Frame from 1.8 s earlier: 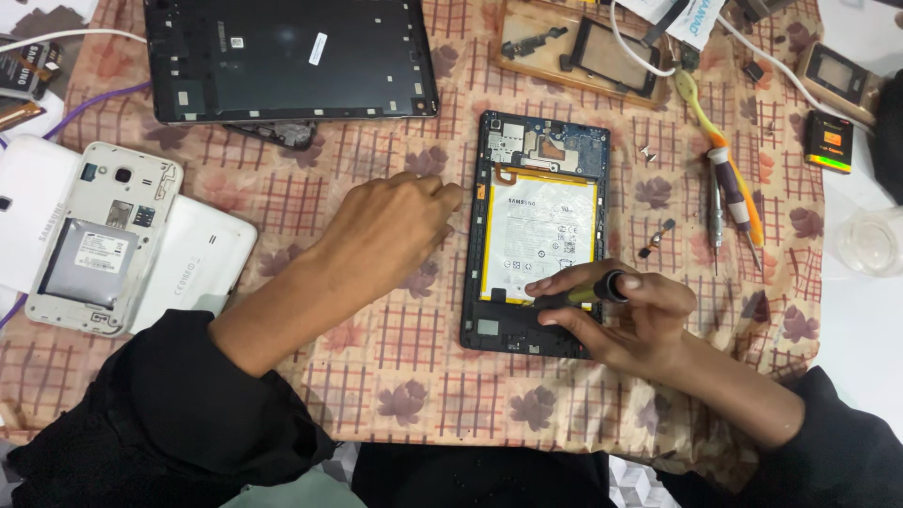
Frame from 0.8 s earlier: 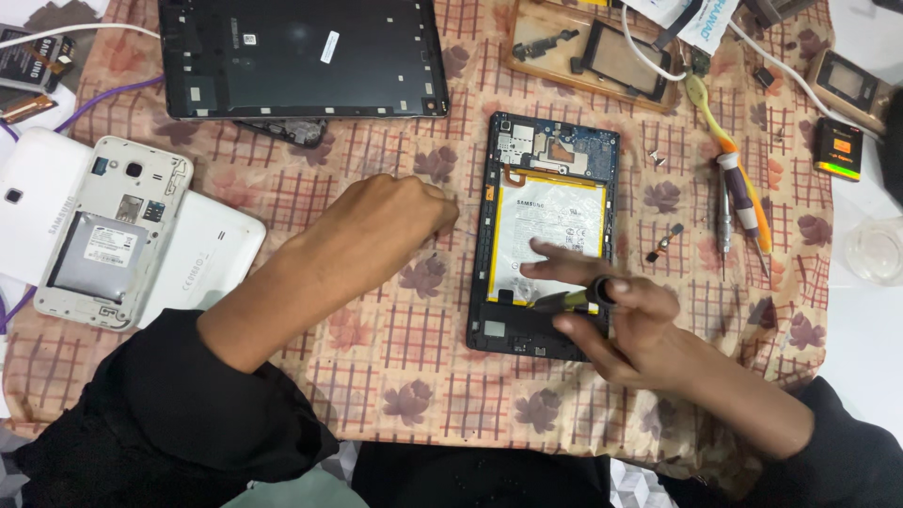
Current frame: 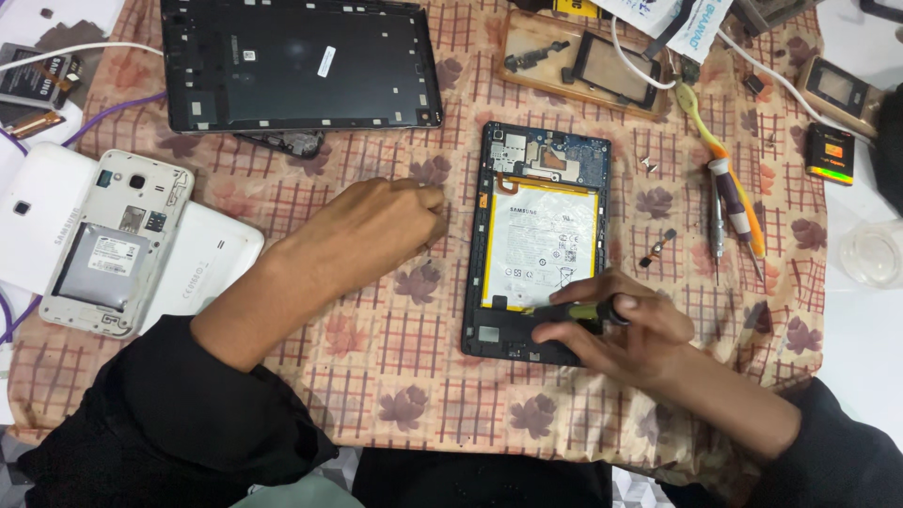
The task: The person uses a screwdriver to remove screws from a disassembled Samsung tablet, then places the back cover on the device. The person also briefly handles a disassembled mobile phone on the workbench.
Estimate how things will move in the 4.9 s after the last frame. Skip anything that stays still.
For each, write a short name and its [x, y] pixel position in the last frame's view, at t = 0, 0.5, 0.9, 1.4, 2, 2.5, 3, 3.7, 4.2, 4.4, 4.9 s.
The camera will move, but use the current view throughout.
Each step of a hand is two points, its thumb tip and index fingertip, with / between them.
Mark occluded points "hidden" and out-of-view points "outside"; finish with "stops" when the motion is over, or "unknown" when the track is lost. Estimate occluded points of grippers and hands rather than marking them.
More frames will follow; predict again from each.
green and black precision screwdriver: [581, 312] [573, 304] [569, 289] [573, 303] [626, 292] [608, 301] [610, 311] [609, 346] [597, 349] stops
left hand: [390, 219]/[404, 227] [418, 224]/[457, 232] [501, 292]/[509, 293] [505, 292]/[507, 268] [511, 306]/[534, 267] [516, 317]/[539, 271] [521, 318]/[548, 277] [512, 285]/[535, 243] [509, 283]/[530, 239] [512, 261]/[531, 219] [392, 214]/[403, 211]
right hand: [544, 340]/[612, 278] [557, 326]/[587, 301] [557, 310]/[608, 276] [526, 336]/[579, 288] [676, 330]/[647, 261] [668, 311]/[642, 322] [687, 312]/[601, 314] [574, 373]/[626, 333] [561, 378]/[611, 339] [566, 386]/[627, 342] [571, 378]/[630, 330]

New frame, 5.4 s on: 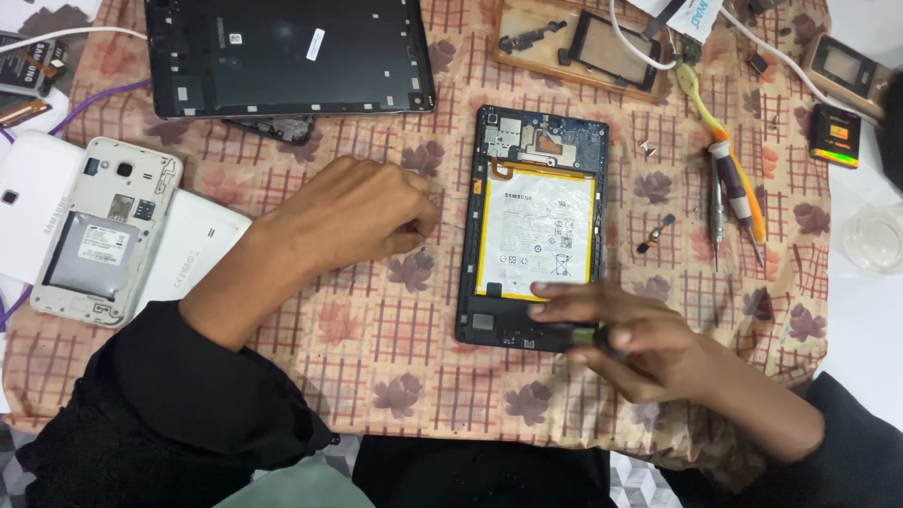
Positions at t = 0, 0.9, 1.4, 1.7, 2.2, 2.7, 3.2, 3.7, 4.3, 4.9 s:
green and black precision screwdriver: [577, 334] [587, 329] [593, 324] [589, 325] [583, 310] [586, 329] [587, 315] [585, 330] [589, 318] [653, 323]
left hand: [405, 241]/[409, 232] [521, 306]/[510, 285] [517, 312]/[516, 282] [518, 309]/[513, 275] [514, 297]/[514, 269] [519, 309]/[521, 263] [519, 307]/[523, 265] [517, 306]/[520, 265] [521, 308]/[524, 266] [523, 317]/[533, 276]
right hand: [570, 355]/[602, 332] [571, 352]/[600, 316] [559, 360]/[617, 301] [556, 364]/[611, 303] [569, 341]/[609, 299] [551, 356]/[600, 306] [581, 351]/[624, 302] [567, 359]/[605, 324] [569, 352]/[621, 307] [610, 342]/[610, 304]

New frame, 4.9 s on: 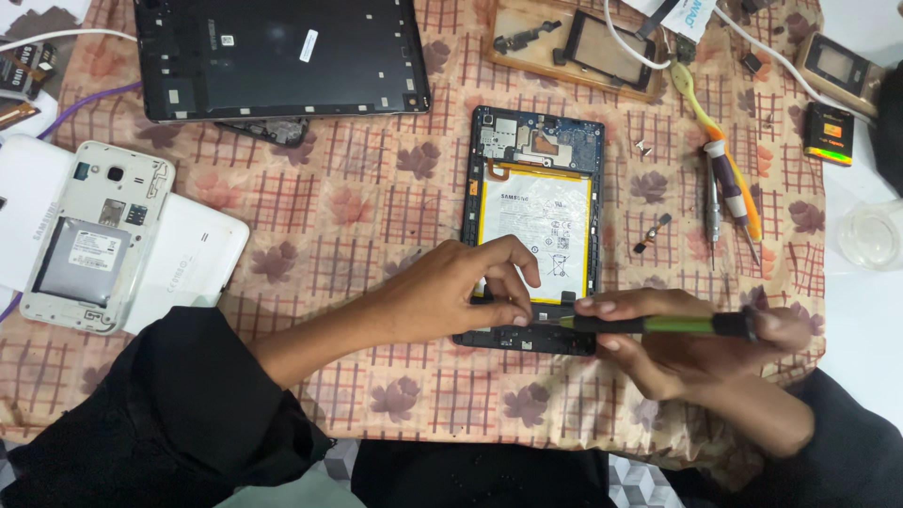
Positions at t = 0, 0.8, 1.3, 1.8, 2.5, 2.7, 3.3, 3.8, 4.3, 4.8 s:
green and black precision screwdriver: [650, 325] [643, 336] [628, 332] [642, 334] [650, 346] [649, 349] [641, 351] [562, 338] [536, 322] [515, 326]
left hand: [520, 319]/[529, 278] [521, 328]/[534, 289] [483, 301]/[488, 273] [504, 344]/[508, 329] [510, 346]/[515, 334] [509, 346]/[515, 334] [517, 352]/[530, 336] [464, 335]/[494, 228] [471, 326]/[497, 229] [477, 325]/[495, 233]
right hand: [607, 344]/[607, 306] [604, 351]/[599, 325] [592, 351]/[602, 310] [597, 350]/[598, 324] [607, 356]/[612, 329] [609, 361]/[625, 333] [609, 364]/[605, 333] [587, 379]/[584, 344] [521, 363]/[528, 310] [509, 351]/[535, 312]

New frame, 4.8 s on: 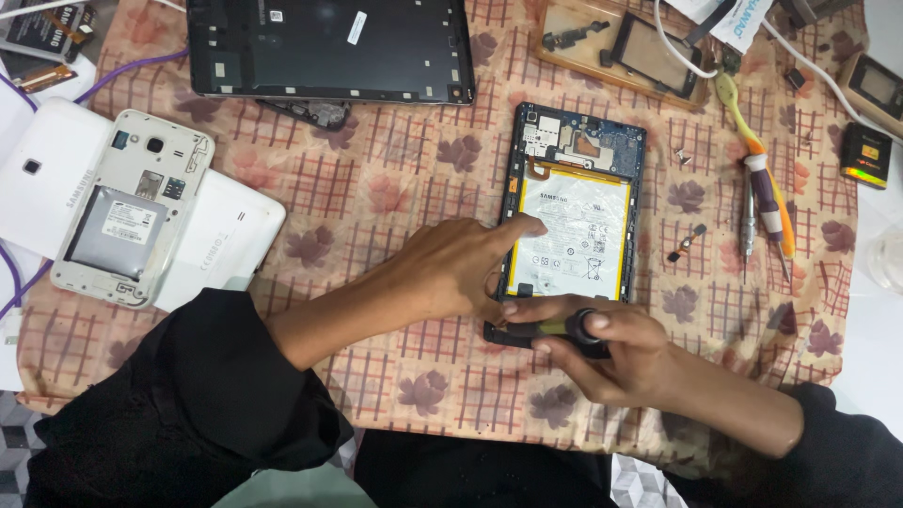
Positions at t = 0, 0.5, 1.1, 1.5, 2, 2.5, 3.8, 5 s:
green and black precision screwdriver: [552, 327] [542, 347] [549, 335] [543, 318] [541, 334] [529, 330] [531, 304] [524, 348]
left hand: [504, 323]/[527, 231] [450, 194]/[460, 156] [436, 221]/[434, 217] [445, 209]/[460, 203] [493, 222]/[512, 210] [487, 227]/[515, 216] [488, 258]/[521, 218] [513, 225]/[527, 209]
right hand: [539, 352]/[581, 316] [511, 381]/[564, 349] [520, 363]/[574, 323] [523, 355]/[570, 303] [511, 371]/[571, 317] [521, 347]/[548, 323] [538, 327]/[552, 299] [481, 361]/[523, 347]

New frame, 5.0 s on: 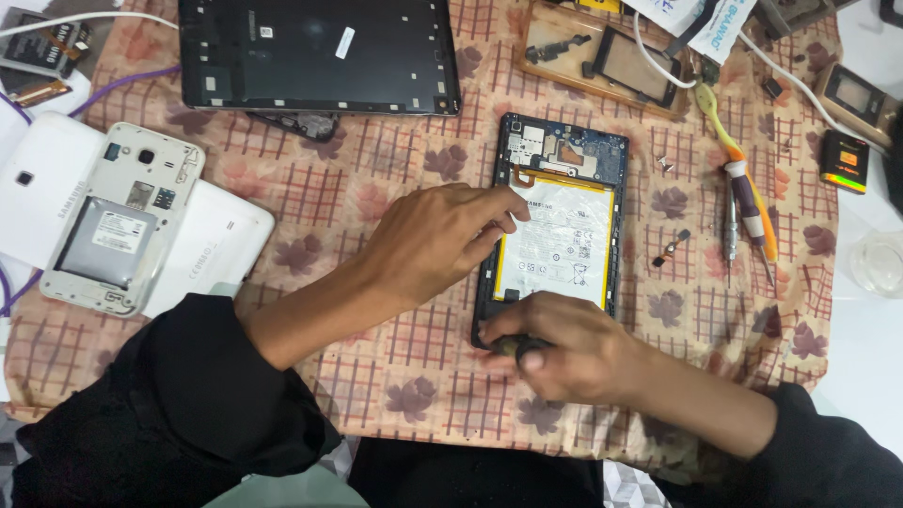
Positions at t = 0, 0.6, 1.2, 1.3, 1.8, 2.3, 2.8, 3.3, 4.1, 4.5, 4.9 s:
green and black precision screwdriver: [514, 346] [653, 263] [715, 271] [720, 278] [703, 307] [668, 295] [560, 302] [546, 307] [531, 322] [518, 333] [512, 298]
left hand: [503, 230]/[515, 214] [507, 236]/[525, 201] [533, 270]/[552, 225] [531, 269]/[547, 221] [537, 277]/[547, 223] [541, 261]/[557, 198] [517, 200]/[506, 146] [511, 187]/[488, 111] [416, 243]/[408, 240] [436, 250]/[433, 255] [421, 208]/[438, 176]
right hand: [474, 363]/[511, 341] [603, 282]/[756, 257] [640, 278]/[728, 229] [645, 285]/[706, 244] [624, 304]/[659, 278] [601, 307]/[626, 278] [549, 348]/[534, 329] [520, 333]/[560, 306] [506, 341]/[557, 311] [510, 344]/[543, 339] [495, 326]/[530, 287]

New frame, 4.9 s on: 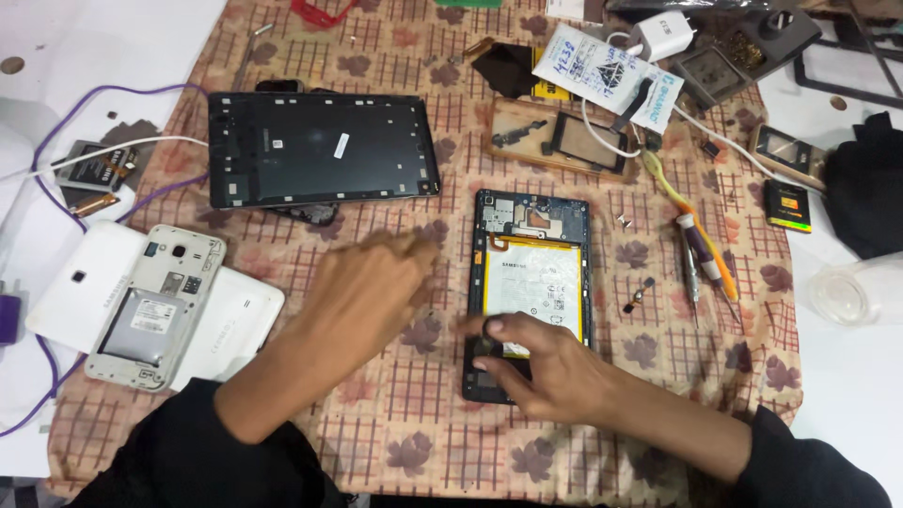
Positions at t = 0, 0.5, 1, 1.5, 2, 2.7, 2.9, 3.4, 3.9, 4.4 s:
green and black precision screwdriver: [488, 339] [500, 355] [490, 340] [510, 334] [505, 325] [508, 310] [513, 327] [621, 267] [631, 284] [629, 287]
left hand: [409, 271]/[420, 245] [417, 362]/[428, 352] [420, 300]/[424, 301] [434, 307]/[443, 306] [433, 298]/[437, 294] [420, 279]/[447, 274] [429, 291]/[448, 277] [499, 294]/[502, 265] [507, 294]/[505, 267] [503, 293]/[500, 259]
right hand: [479, 368]/[497, 325] [471, 391]/[501, 332] [486, 364]/[504, 322] [495, 363]/[522, 307] [500, 350]/[529, 301] [494, 349]/[524, 283] [492, 355]/[533, 297] [582, 273]/[701, 237] [591, 286]/[715, 276] [588, 294]/[710, 276]

